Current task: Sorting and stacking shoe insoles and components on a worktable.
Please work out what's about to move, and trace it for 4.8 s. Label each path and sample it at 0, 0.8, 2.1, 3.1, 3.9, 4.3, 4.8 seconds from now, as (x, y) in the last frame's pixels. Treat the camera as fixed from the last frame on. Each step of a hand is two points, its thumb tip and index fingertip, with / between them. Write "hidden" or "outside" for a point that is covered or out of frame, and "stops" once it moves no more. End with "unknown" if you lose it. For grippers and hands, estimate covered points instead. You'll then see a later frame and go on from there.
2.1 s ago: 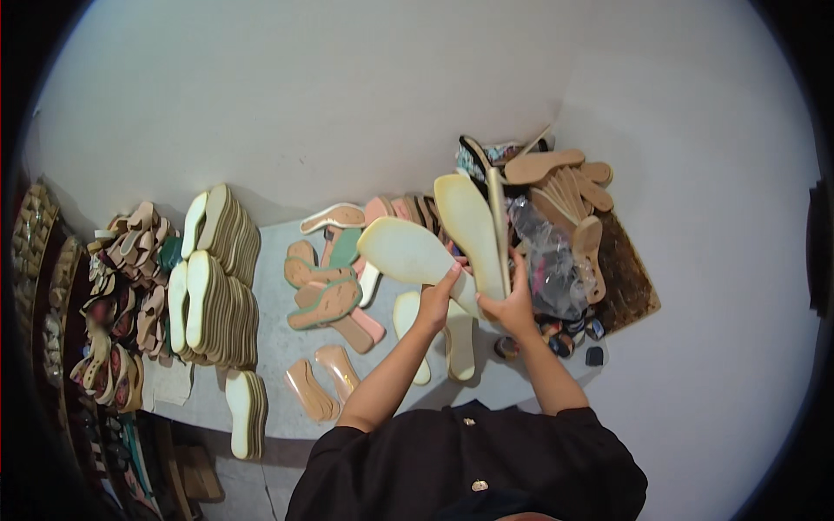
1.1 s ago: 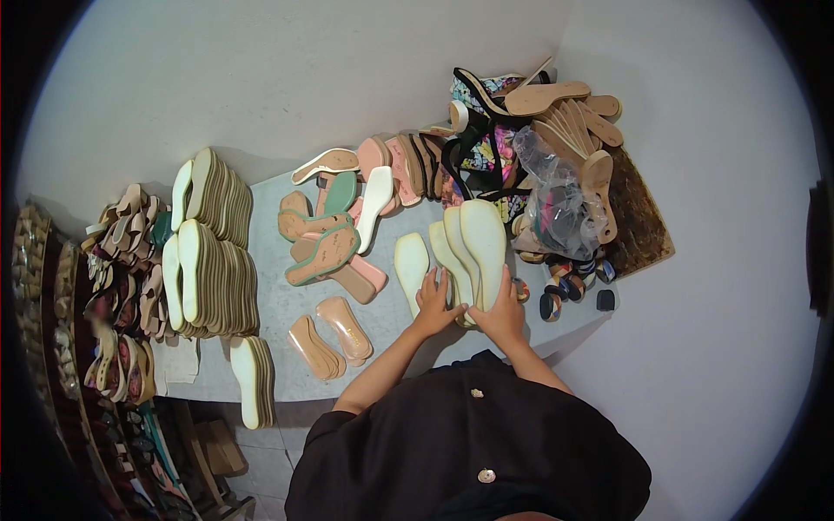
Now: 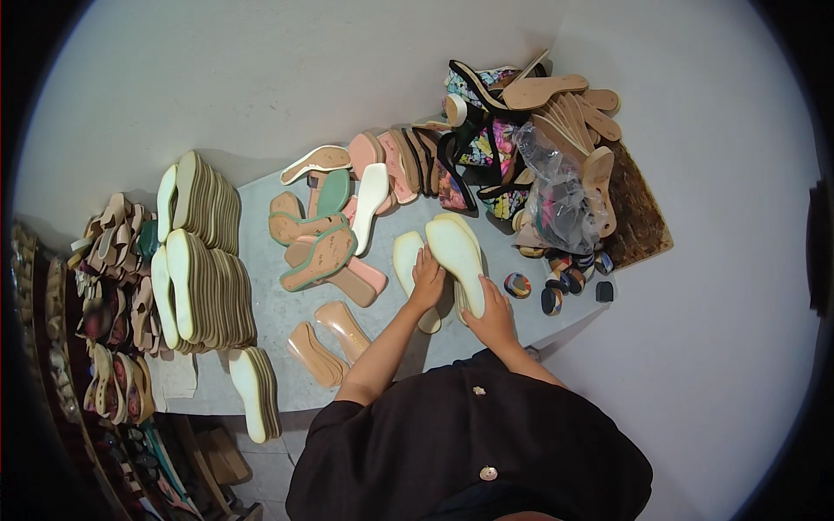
stack of cream insoles: (459, 263) (449, 270) (484, 316) (485, 311) (401, 317) (317, 375) (248, 392)
left hand: (444, 268)/(437, 245) (427, 253)/(413, 238) (480, 330)/(475, 283) (463, 333)/(479, 279) (378, 344)/(351, 319) (281, 400)/(260, 382) (227, 400)/(233, 377)
right hand: (468, 312)/(484, 278) (453, 290)/(466, 280) (500, 345)/(510, 296) (496, 339)/(505, 291) (416, 336)/(401, 317) (328, 387)/(320, 380) (248, 407)/(252, 403)

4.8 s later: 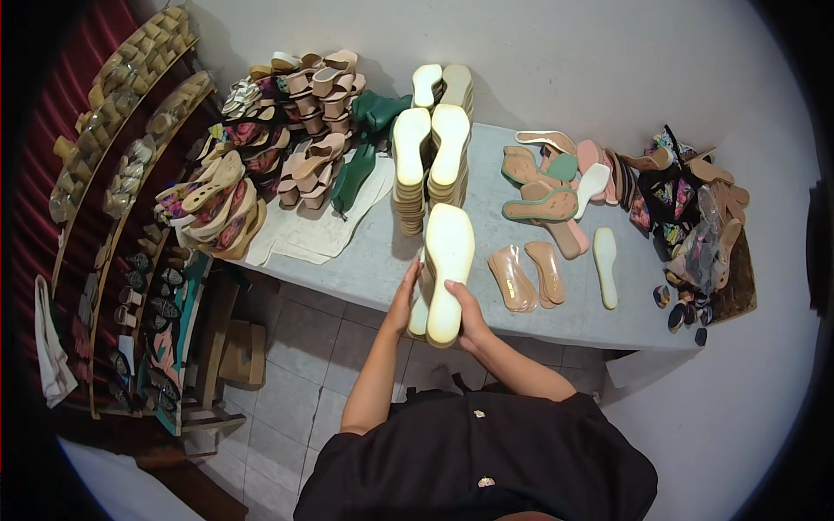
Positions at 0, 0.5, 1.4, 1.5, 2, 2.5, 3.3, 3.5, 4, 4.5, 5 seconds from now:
yellowed cream insole with tan back: (712, 173) (712, 173) (712, 173) (712, 173) (712, 173) (712, 173) (712, 173) (712, 173) (712, 173) (704, 176) (689, 175)
left hand: (410, 273)/(418, 259) (426, 278)/(426, 257) (413, 270)/(424, 262) (409, 269)/(417, 260) (402, 284)/(370, 250) (482, 290)/(461, 242) (604, 303)/(606, 279) (603, 306)/(608, 282) (628, 274)/(626, 251) (622, 270)/(618, 252) (621, 271)/(620, 258)
right hand: (450, 284)/(437, 288) (432, 283)/(434, 288) (435, 282)/(462, 274) (438, 279)/(470, 266) (461, 303)/(477, 273) (547, 303)/(562, 285) (646, 300)/(652, 292) (651, 292)/(657, 284) (713, 196)/(716, 184) (706, 198)/(704, 169) (699, 180)/(695, 173)

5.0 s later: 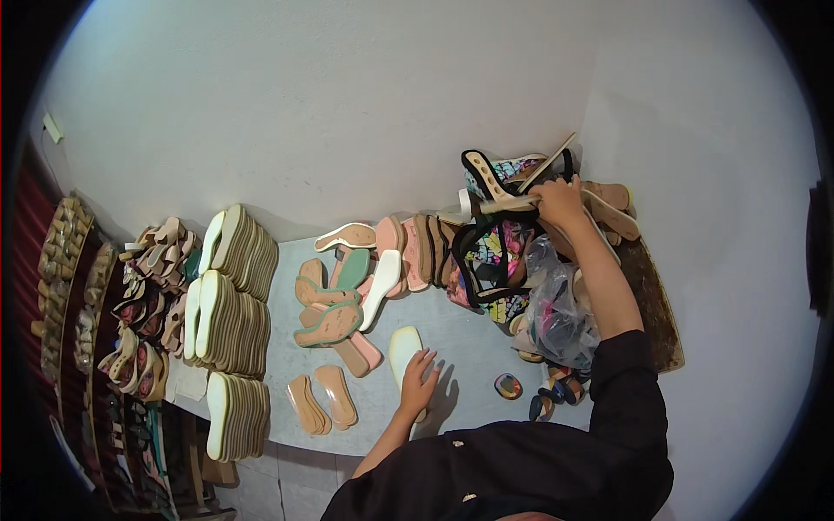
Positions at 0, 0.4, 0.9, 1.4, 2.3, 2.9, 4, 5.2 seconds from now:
yellowed cream insole with tan back: (524, 202) (516, 179) (408, 361) (407, 364) (413, 355) (413, 355) (413, 355) hidden
cream square-toed insole: (550, 160) (550, 160) (550, 160) (550, 160) (550, 160) (550, 160) (560, 157) (411, 354)
left hand: (437, 371)/(434, 354) (416, 362)/(411, 345) (423, 389)/(381, 356) (422, 387)/(387, 367) (425, 384)/(399, 362) (428, 381)/(406, 361) (427, 370)/(416, 350) (425, 375)/(392, 351)
right hand: (545, 200)/(538, 193) (510, 186)/(517, 165) (405, 373)/(406, 363) (426, 373)/(440, 348) (438, 386)/(436, 370) (442, 380)/(441, 363) (545, 175)/(543, 168) (465, 350)/(476, 331)

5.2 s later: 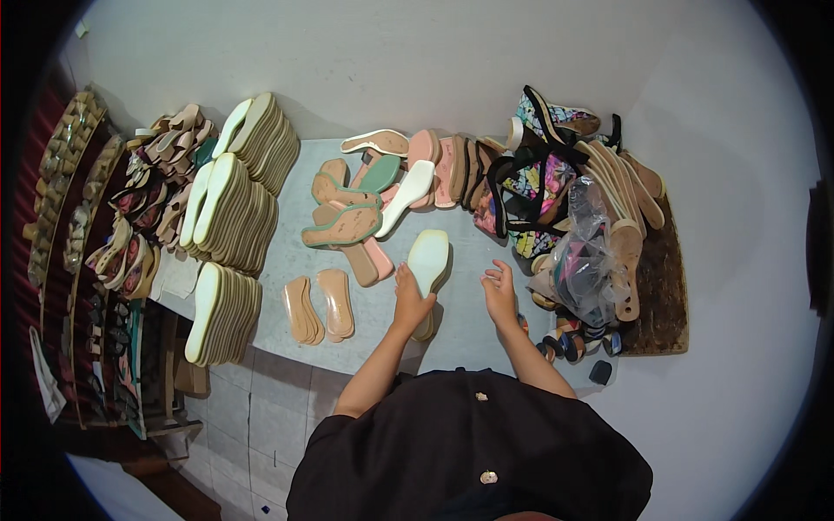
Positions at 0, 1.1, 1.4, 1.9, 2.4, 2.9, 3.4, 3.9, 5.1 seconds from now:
flat grey-beige sole: hidden (475, 175) (486, 246) (473, 284) (481, 280) stops
bunch of tan-backed insoles: (609, 180) (609, 180) (609, 180) (609, 180) (609, 180) (631, 184) (620, 169) (628, 154) (593, 162)
cream insole with tan back: hidden hidden hidden hidden hidden hidden hidden (614, 189) (469, 223)
left hand: (432, 297)/(403, 265) (441, 297)/(432, 269) (436, 289)/(430, 268) (442, 295)/(439, 275) (453, 281)/(455, 253) (448, 276)/(446, 252) (433, 278)/(434, 262) (448, 260)/(451, 246) (429, 214)/(413, 190)
right hand: (481, 278)/(494, 261) (484, 213)/(479, 209) (493, 271)/(487, 263) (473, 339)/(468, 329) (650, 212)/(655, 194) (587, 198)/(605, 170) (606, 200)/(629, 169) (634, 186)/(642, 174) (521, 257)/(532, 229)

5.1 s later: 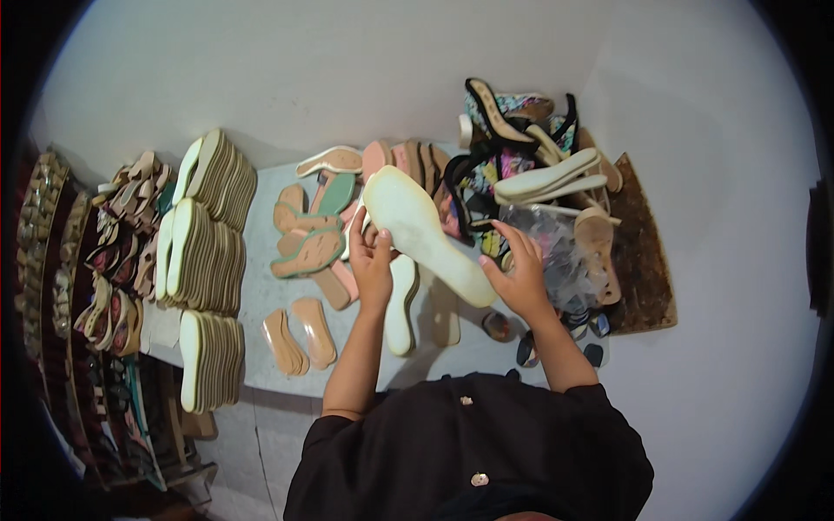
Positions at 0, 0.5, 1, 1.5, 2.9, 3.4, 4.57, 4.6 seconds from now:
cream insole with tan back: (425, 237) (399, 300) (399, 299) (399, 299) (407, 277) (395, 299) (398, 288) (398, 288)
left hand: (384, 234)/(365, 211) (386, 279)/(370, 262) (409, 309)/(377, 276) (408, 307)/(381, 273) (425, 292)/(418, 267) (390, 288)/(371, 272) (406, 302)/(406, 274) (406, 302)/(406, 274)
right hand: (484, 263)/(491, 232) (428, 311)/(432, 287) (425, 324)/(431, 295) (422, 324)/(431, 295) (422, 322)/(418, 310) (419, 340)/(419, 333) (520, 192)/(521, 168) (516, 199)/(520, 173)

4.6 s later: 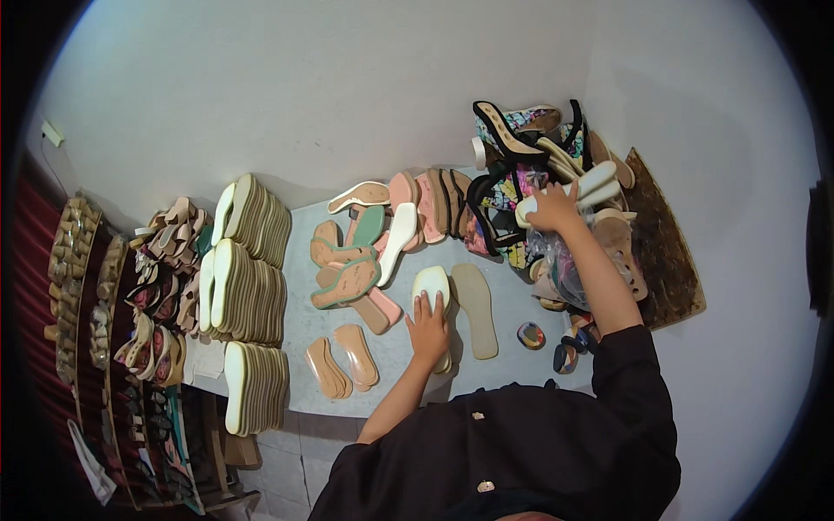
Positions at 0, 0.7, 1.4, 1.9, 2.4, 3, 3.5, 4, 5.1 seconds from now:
white insole with cream edge: (569, 190) (560, 174) (462, 292) (440, 304) (430, 307) (429, 303) (429, 303) (429, 303) hidden
white insole with cream edge: (588, 199) (588, 199) (588, 199) (588, 199) (588, 199) (588, 199) (539, 194) (421, 304) (430, 319)
left hand: (442, 321)/(440, 294) (445, 321)/(436, 293) (459, 329)/(451, 301) (451, 322)/(418, 293) (438, 328)/(400, 305) (443, 328)/(412, 302) (446, 318)/(410, 293) (409, 304)/(395, 284) (420, 311)/(401, 296)
right hand: (534, 209)/(534, 184) (553, 196)/(541, 164) (465, 292)/(487, 243) (452, 310)/(452, 309) (465, 312)/(470, 301) (513, 228)/(512, 198) (546, 216)/(547, 176) (425, 349)/(440, 294) (427, 328)/(450, 308)

